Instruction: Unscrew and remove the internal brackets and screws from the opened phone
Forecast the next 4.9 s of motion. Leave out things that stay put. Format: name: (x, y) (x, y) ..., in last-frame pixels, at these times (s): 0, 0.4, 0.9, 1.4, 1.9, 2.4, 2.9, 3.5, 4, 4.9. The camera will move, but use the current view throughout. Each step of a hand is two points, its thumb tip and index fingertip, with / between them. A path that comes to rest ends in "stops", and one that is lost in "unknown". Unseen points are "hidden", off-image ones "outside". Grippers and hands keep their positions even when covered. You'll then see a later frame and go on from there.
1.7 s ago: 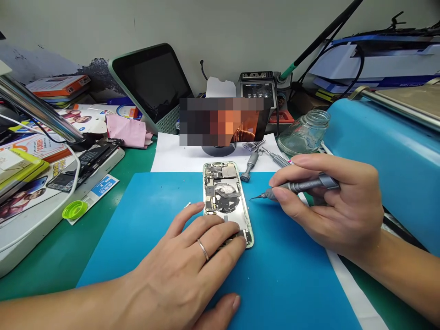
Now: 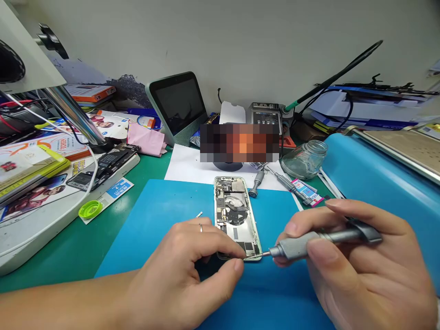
gray precision screwdriver: (318, 243) (318, 249) (314, 249) (315, 250) (313, 248) (314, 249) (314, 250) (314, 250) (311, 249) (308, 248)
left hand: (238, 257)/(249, 269) (242, 265)/(253, 281) (239, 262)/(251, 277) (241, 264)/(249, 277) (239, 263)/(249, 277) (238, 261)/(246, 278) (235, 263)/(242, 284) (235, 262)/(243, 282) (234, 265)/(241, 283) (236, 265)/(239, 287)
right hand: (312, 234)/(340, 208) (302, 237)/(333, 218) (296, 237)/(329, 222) (291, 234)/(329, 219) (290, 234)/(324, 219) (294, 239)/(325, 219) (293, 243)/(328, 221) (291, 241)/(326, 217) (287, 238)/(320, 215) (285, 238)/(318, 214)

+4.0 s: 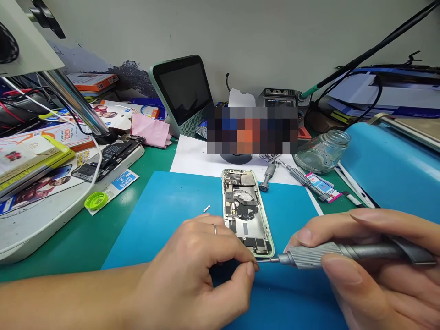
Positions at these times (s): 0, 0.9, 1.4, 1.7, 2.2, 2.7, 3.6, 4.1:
gray precision screwdriver: (345, 254) (342, 253) (342, 252) (341, 252) (337, 250) (340, 251) (335, 222) (309, 222)
left hand: (247, 265)/(255, 284) (249, 265)/(253, 288) (247, 264)/(250, 286) (247, 264)/(251, 287) (248, 265)/(252, 286) (247, 264)/(254, 278) (269, 309)/(269, 249) (263, 312)/(268, 247)
right hand: (311, 239)/(361, 215) (308, 239)/(359, 214) (312, 243)/(364, 220) (305, 237)/(351, 216) (310, 239)/(353, 211) (309, 239)/(356, 207) (302, 216)/(327, 190) (285, 222)/(302, 196)

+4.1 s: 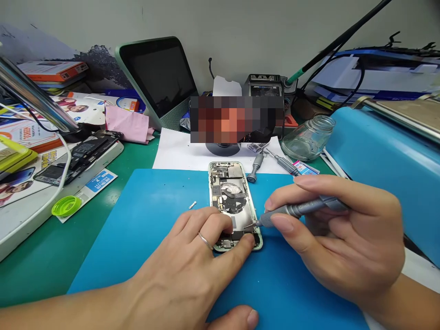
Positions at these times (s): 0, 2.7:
gray precision screwdriver: (294, 211) (283, 214)
right hand: (271, 212)/(286, 183) (269, 223)/(266, 203)

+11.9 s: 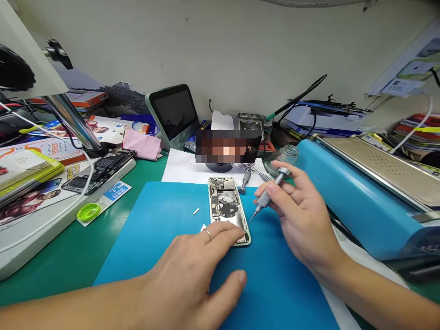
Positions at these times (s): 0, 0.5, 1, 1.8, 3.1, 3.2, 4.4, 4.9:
gray precision screwdriver: (269, 193) (266, 205) (263, 207) (260, 210) (270, 206) (270, 206) (267, 207) (266, 206)
left hand: (240, 267)/(250, 235) (236, 245)/(247, 245) (235, 243)/(252, 249) (232, 245)/(250, 245) (234, 239)/(249, 246) (235, 238)/(249, 245) (232, 240)/(239, 255) (231, 241)/(241, 254)
right hand: (268, 178)/(271, 162) (270, 194)/(271, 178) (265, 199)/(268, 181) (261, 199)/(264, 180) (272, 198)/(278, 177) (271, 199)/(278, 177) (268, 201)/(275, 179) (268, 201)/(274, 178)

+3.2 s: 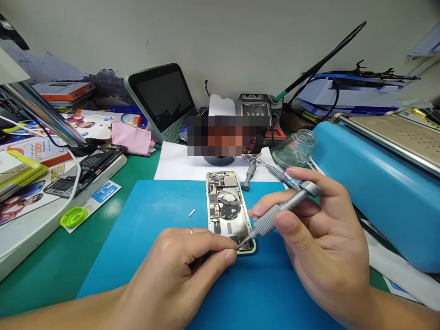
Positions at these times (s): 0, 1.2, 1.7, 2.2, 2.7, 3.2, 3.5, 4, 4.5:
gray precision screwdriver: (278, 214) (274, 215) (273, 214) (273, 214) (275, 214) (275, 214) (275, 214) (279, 207) (298, 197)
left hand: (234, 247)/(252, 257) (231, 251)/(240, 269) (230, 251)/(241, 267) (230, 251)/(238, 268) (231, 249)/(249, 261) (231, 246)/(243, 262) (230, 248)/(238, 266) (228, 249)/(237, 246) (248, 306)/(252, 247)
right hand: (281, 204)/(291, 172) (276, 207)/(286, 175) (276, 207)/(285, 175) (278, 209)/(288, 176) (275, 209)/(284, 175) (275, 209)/(285, 176) (273, 209)/(284, 176) (280, 198)/(293, 170) (288, 193)/(317, 162)

